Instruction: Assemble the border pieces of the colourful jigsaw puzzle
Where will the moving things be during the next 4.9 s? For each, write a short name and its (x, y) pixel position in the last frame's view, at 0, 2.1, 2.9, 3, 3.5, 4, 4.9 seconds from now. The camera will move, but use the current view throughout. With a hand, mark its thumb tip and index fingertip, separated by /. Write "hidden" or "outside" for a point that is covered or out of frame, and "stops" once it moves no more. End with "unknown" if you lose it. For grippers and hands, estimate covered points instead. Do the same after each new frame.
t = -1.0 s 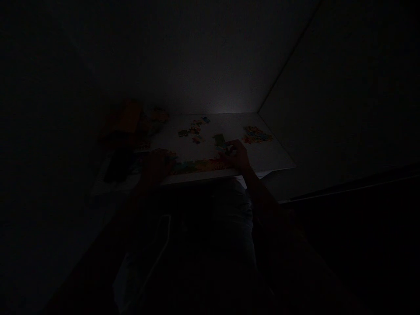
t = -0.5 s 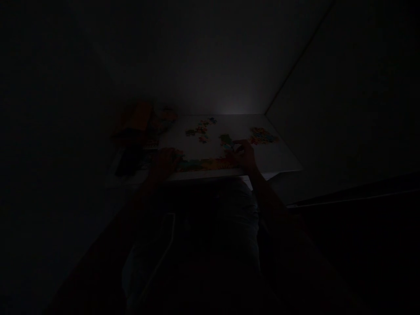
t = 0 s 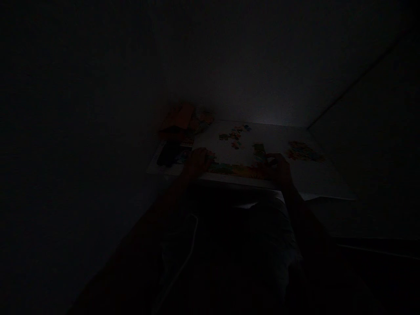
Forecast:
right hand: (256, 162)/(264, 159) (267, 165)/(274, 155) (267, 161)/(270, 159) (267, 161)/(270, 159) (258, 165)/(264, 160) (263, 165)/(259, 163) (240, 131)/(248, 129)

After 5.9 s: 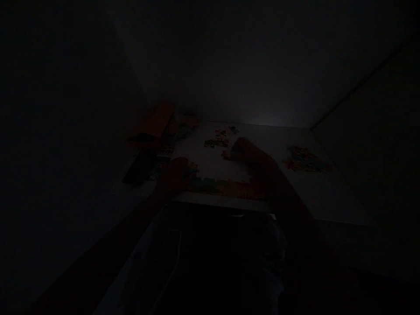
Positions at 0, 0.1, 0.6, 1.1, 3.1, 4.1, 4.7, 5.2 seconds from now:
dark green patterned puzzle piece: (210, 144) (210, 144) (210, 144) (210, 144) (204, 132) hidden (205, 134) (205, 135)
orange patterned puzzle piece: (222, 144) (222, 144) (222, 144) (221, 145) (226, 130) stops
left hand: (191, 173)/(191, 161) (190, 173)/(190, 161) (191, 174)/(192, 161) (192, 174)/(189, 161) (200, 130)/(197, 130) unknown
right hand: (227, 159)/(231, 152) (228, 159)/(233, 151) (223, 155)/(222, 145) (214, 159)/(211, 147) (231, 130)/(237, 135) (227, 131)/(232, 137) (226, 133)/(232, 138) (224, 135)/(233, 139)

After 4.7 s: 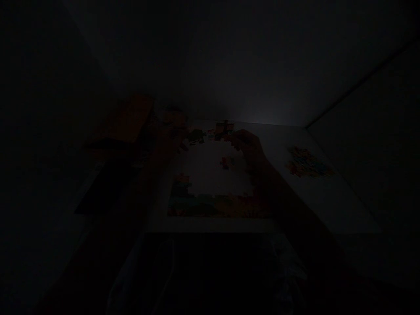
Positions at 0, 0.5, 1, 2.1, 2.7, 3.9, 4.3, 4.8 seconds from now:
dark green patterned puzzle piece: (196, 136) (196, 138) (205, 154) (205, 154) (205, 154) (203, 153) (205, 155) (193, 160)
orange patterned puzzle piece: (224, 130) (223, 131) (219, 134) (180, 173) (180, 174) (190, 176) stops
left hand: (191, 130)/(188, 130) (192, 130)/(188, 130) (198, 143)/(197, 140) (186, 167)/(183, 160) (183, 169)/(182, 160) (198, 153)/(200, 151) (203, 159)/(204, 148) (191, 161)/(189, 148)
right hand: (225, 135)/(230, 140) (222, 137)/(231, 141) (219, 141)/(227, 143) (212, 162)/(218, 158) (219, 160)/(220, 154) (248, 187)/(241, 166) (240, 149)/(241, 144) (243, 152)/(245, 147)

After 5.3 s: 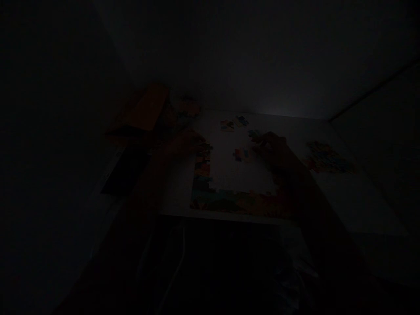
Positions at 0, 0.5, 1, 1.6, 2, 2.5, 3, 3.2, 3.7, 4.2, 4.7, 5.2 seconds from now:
pink, red and blue puzzle piece: (240, 155) (241, 155) (249, 150) (267, 129) (263, 132) (251, 156) (244, 155) (243, 156) (248, 145) (249, 143) stops
left hand: (206, 149)/(204, 143) (208, 152)/(205, 145) (207, 142)/(204, 139) (202, 135)/(200, 137) (204, 137)/(202, 139) (203, 137)/(203, 139) (205, 138)/(204, 140) (204, 137)/(203, 139) (204, 138)/(203, 139) (208, 145)/(204, 142) stops
right hand: (251, 147)/(251, 143) (245, 159)/(247, 148) (250, 148)/(252, 141) (275, 127)/(279, 134) (270, 127)/(271, 128) (250, 144)/(254, 143) (244, 164)/(246, 152) (243, 164)/(248, 150) (246, 157)/(250, 139) (250, 155)/(250, 135) stops

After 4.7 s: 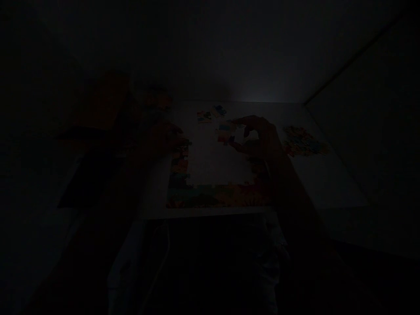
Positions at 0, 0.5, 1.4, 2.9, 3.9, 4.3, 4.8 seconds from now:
pink, red and blue puzzle piece: (226, 133) (226, 132) (225, 134) (232, 128) (218, 148) stops
right hand: (228, 144)/(228, 125) (228, 144)/(227, 124) (229, 143)/(231, 121) (236, 138)/(238, 120) (229, 134)/(235, 125) (233, 136)/(234, 124) (238, 130)/(238, 124)

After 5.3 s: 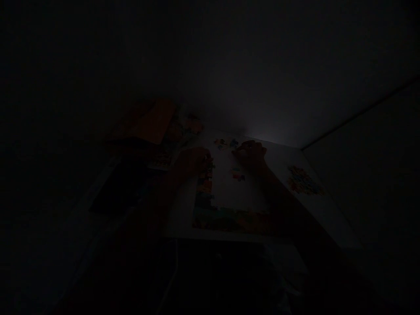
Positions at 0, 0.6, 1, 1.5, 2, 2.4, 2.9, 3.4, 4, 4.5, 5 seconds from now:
pink, red and blue puzzle piece: (238, 174) (238, 174) (238, 174) (238, 174) (238, 174) (238, 174) (233, 174) (230, 171) (228, 171) (228, 171) (224, 170)
dark blue and cream puzzle piece: (234, 144) (232, 147) (230, 151) (220, 157) (221, 158) stops
pale teal puzzle piece: hidden hidden hidden hidden (248, 160) (248, 166) (251, 173) (253, 173) (254, 174) (248, 167) hidden
left hand: (210, 159)/(208, 159) (209, 159)/(208, 158) (209, 158)/(208, 159) (208, 158)/(207, 158) (211, 157)/(209, 158) (211, 158)/(207, 159) (222, 185)/(231, 176) (225, 185)/(229, 173) (219, 166)/(218, 160) (213, 164)/(213, 154) (222, 175)/(223, 160)
right hand: (234, 152)/(236, 150) (229, 152)/(231, 138) (227, 153)/(232, 147) (224, 160)/(225, 155) (247, 164)/(250, 153) (247, 170)/(248, 160) (253, 180)/(250, 166) (259, 180)/(254, 168) (258, 181)/(255, 170) (240, 171)/(239, 160) (228, 175)/(222, 158)

